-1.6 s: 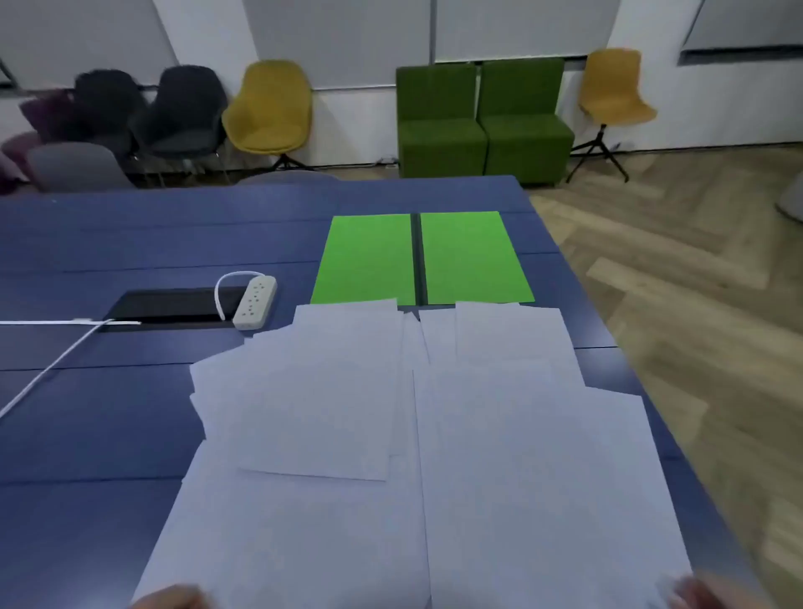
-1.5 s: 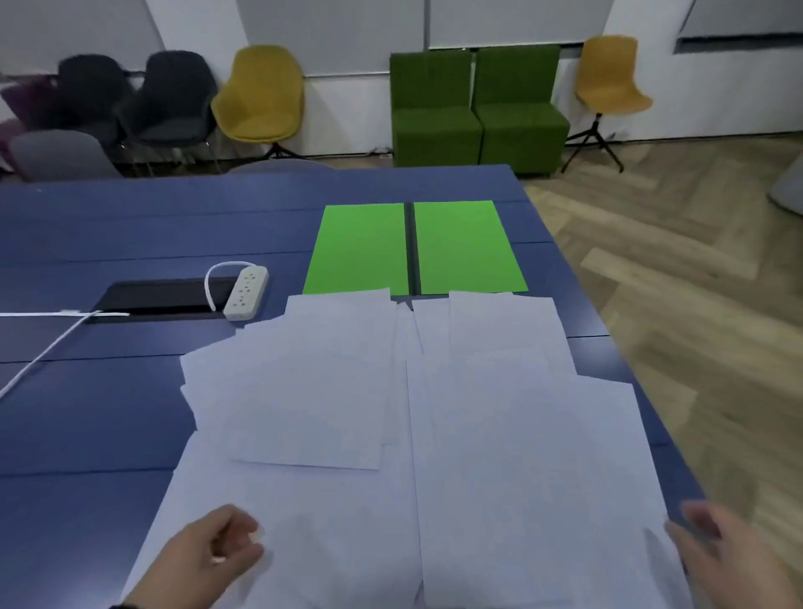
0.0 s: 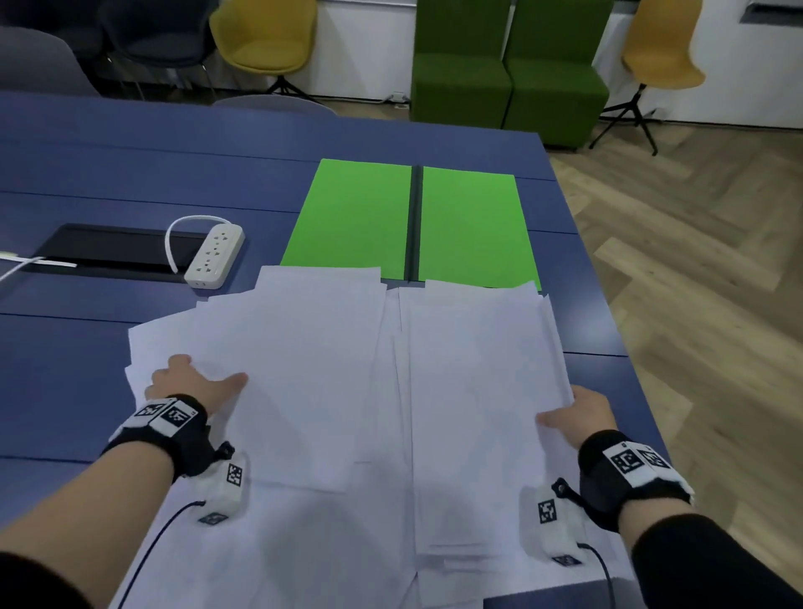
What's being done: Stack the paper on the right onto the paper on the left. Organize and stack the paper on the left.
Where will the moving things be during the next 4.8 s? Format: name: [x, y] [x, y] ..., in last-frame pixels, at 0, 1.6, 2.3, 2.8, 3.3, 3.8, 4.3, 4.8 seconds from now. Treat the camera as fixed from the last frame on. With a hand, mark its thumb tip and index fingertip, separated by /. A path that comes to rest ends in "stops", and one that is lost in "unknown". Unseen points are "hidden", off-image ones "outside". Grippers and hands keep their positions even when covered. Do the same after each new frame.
large pile of white paper: [289, 421] [302, 446] [302, 439] [341, 443] [346, 438] [326, 449] [368, 439] [388, 441]
smaller pile of white paper: [487, 427] [508, 441] [518, 445] [619, 401] [668, 330] [395, 442] hidden hidden
left hand: [244, 379]/[186, 363] [233, 452]/[225, 450] [216, 441]/[214, 428] [228, 417]/[248, 404] [261, 412]/[263, 396] [264, 390]/[258, 371] [229, 410]/[227, 401] [272, 402]/[278, 387]
right hand: [542, 419]/[543, 406] [567, 466]/[573, 453] [583, 469]/[587, 457] [682, 438]/[685, 420] [719, 374]/[715, 380] [475, 446]/[482, 432] [523, 429]/[515, 423] [500, 424]/[497, 433]

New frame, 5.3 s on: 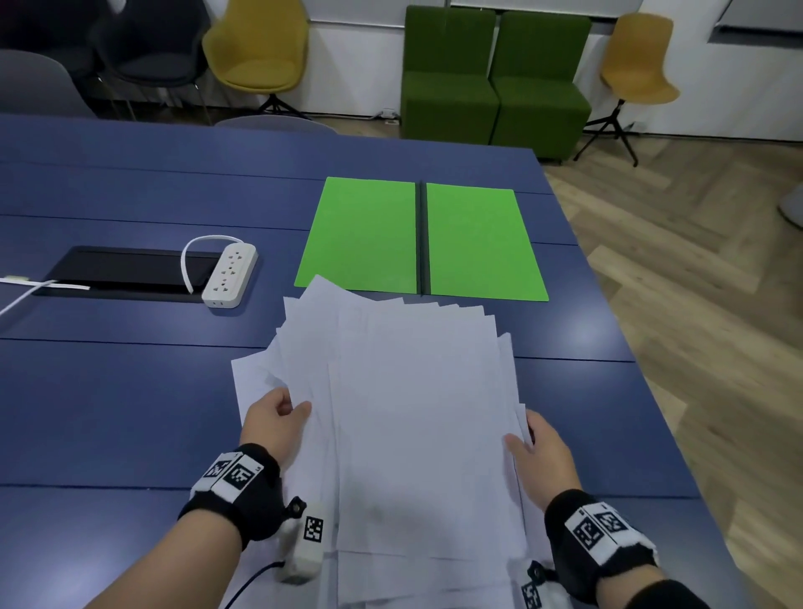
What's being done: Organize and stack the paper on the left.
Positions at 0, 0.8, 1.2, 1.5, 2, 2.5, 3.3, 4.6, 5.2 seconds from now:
large pile of white paper: [408, 446] [411, 444] [414, 447] [415, 451] [407, 485] [406, 453] [406, 446] [435, 444] [456, 442]
few loose white sheets: [307, 345] [309, 313] [291, 316] [332, 346] [401, 396] hidden hidden hidden hidden
few loose white sheets: hidden hidden hidden hidden hidden hidden hidden [308, 470] [266, 430]
left hand: [305, 402]/[297, 415] [252, 331]/[265, 342] [260, 347]/[267, 351] unknown
right hand: [514, 435]/[506, 411] [519, 427]/[511, 406] [519, 428]/[514, 408] [519, 429]/[518, 410] [527, 433]/[526, 420] [539, 436]/[532, 442] [498, 420]/[503, 422] [536, 435]/[530, 431] [545, 435]/[536, 428]

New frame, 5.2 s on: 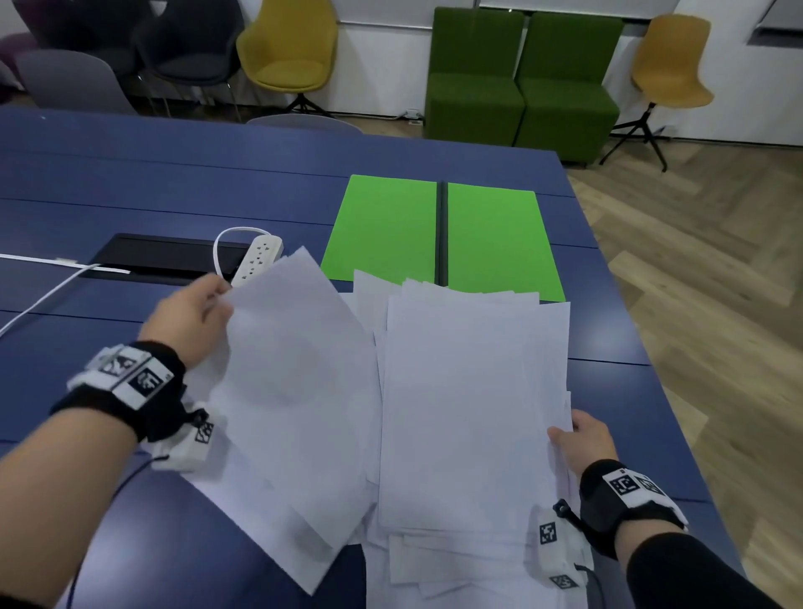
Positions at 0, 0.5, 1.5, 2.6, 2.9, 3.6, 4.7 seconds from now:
large pile of white paper: [467, 433] [466, 429] [441, 445] [422, 436] [424, 430] [432, 431] [430, 422]
few loose white sheets: [289, 408] [290, 273] [428, 438] hidden hidden hidden hidden
left hand: [225, 306]/[231, 307] [261, 154]/[279, 161] [359, 342]/[334, 317] [316, 411]/[327, 412] [330, 393]/[330, 404] [308, 365]/[307, 390] [334, 386]/[335, 397]
right hand: [555, 432]/[546, 424] [555, 431]/[546, 422] [549, 447]/[550, 452] [532, 456]/[534, 458] [527, 434]/[518, 442] [514, 441]/[509, 413] [501, 411]/[503, 401]

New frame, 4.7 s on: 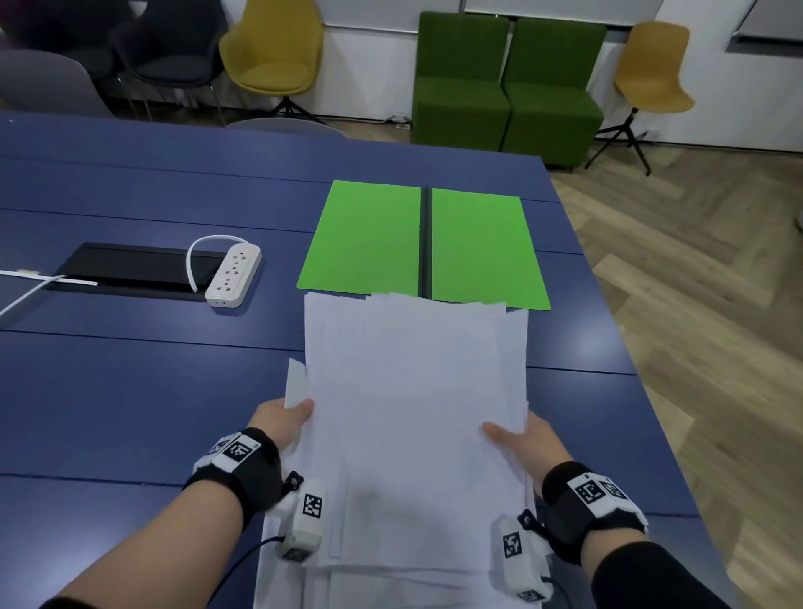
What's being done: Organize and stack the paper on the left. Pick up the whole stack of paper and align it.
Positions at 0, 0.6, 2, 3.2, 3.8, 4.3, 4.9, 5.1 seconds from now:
large pile of white paper: [412, 439] [424, 431] [439, 515] [407, 421] [482, 58] [427, 337] [436, 345] [434, 357]
loose white sheet: hidden [292, 406] [397, 355] hidden hidden hidden hidden hidden
left hand: [311, 403]/[313, 414] [315, 422]/[314, 432] [340, 249]/[334, 264] [341, 434]/[343, 414] [349, 200]/[351, 177] [345, 398]/[341, 353] [360, 411]/[356, 340] [347, 407]/[354, 354]
right hand: [485, 427]/[487, 416] [492, 461]/[486, 432] [490, 454]/[489, 438] [461, 479]/[453, 446] [557, 272]/[572, 240] [506, 429]/[505, 404] [511, 443]/[506, 394] [525, 438]/[528, 401]

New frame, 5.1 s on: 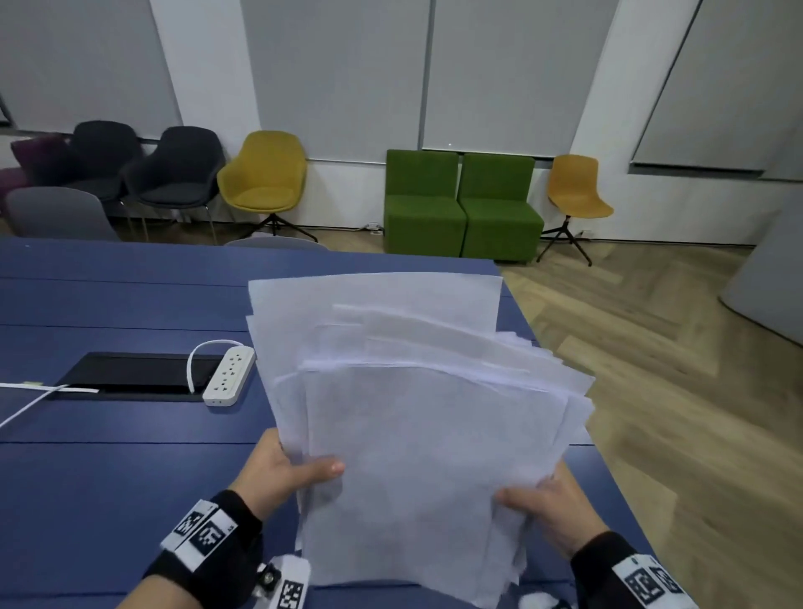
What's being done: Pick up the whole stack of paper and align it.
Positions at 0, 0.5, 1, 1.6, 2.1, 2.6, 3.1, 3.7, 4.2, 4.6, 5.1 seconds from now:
large pile of white paper: [412, 433] [410, 440] [417, 454] [412, 442] [406, 421] [417, 426] [431, 429] [421, 443] [432, 450] [429, 453] [422, 458]
left hand: [345, 478]/[347, 436] [341, 480]/[340, 424] [356, 468]/[351, 415] [368, 453]/[360, 408] [368, 425]/[361, 390] [369, 442]/[368, 415] [380, 441]/[374, 407] [373, 425]/[370, 384] [361, 329]/[344, 365] [344, 350]/[354, 355] [381, 445]/[373, 396]
right hand: [492, 501]/[488, 465] [496, 499]/[494, 452] [489, 465]/[485, 431] [487, 457]/[472, 414] [488, 419]/[482, 378] [485, 452]/[490, 399] [482, 436]/[483, 409] [485, 431]/[493, 399] [521, 352]/[495, 380] [505, 347]/[511, 369] [509, 346]/[509, 361]

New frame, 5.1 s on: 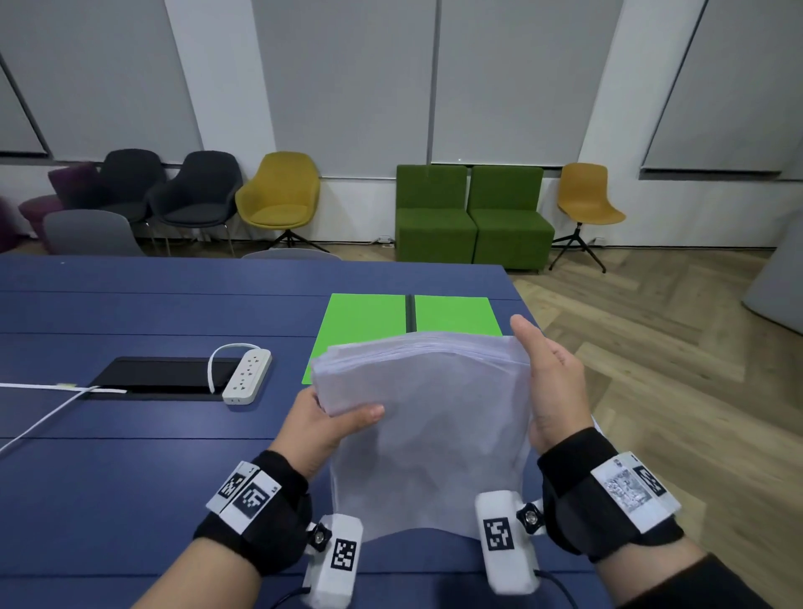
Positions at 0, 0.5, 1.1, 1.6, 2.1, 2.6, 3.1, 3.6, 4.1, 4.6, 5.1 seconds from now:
large pile of white paper: [427, 433] [434, 441] [443, 439] [439, 457] [436, 447] [440, 438] [438, 430] [435, 440] [437, 454] [461, 391] [437, 440]
left hand: [387, 418]/[380, 378] [385, 424]/[382, 402] [394, 438]/[387, 411] [393, 458]/[392, 423] [391, 436]/[392, 411] [407, 426]/[398, 394] [397, 416]/[397, 383] [402, 445]/[397, 411] [414, 446]/[410, 421] [350, 417]/[349, 387] [374, 458]/[363, 431]
right hand: [506, 326]/[509, 343] [495, 432]/[492, 389] [535, 458]/[513, 407] [528, 486]/[528, 484] [521, 485]/[515, 468] [521, 442]/[505, 392] [515, 421]/[510, 370] [518, 379]/[517, 341] [456, 374]/[461, 379] [557, 370]/[553, 367] [530, 475]/[520, 443]

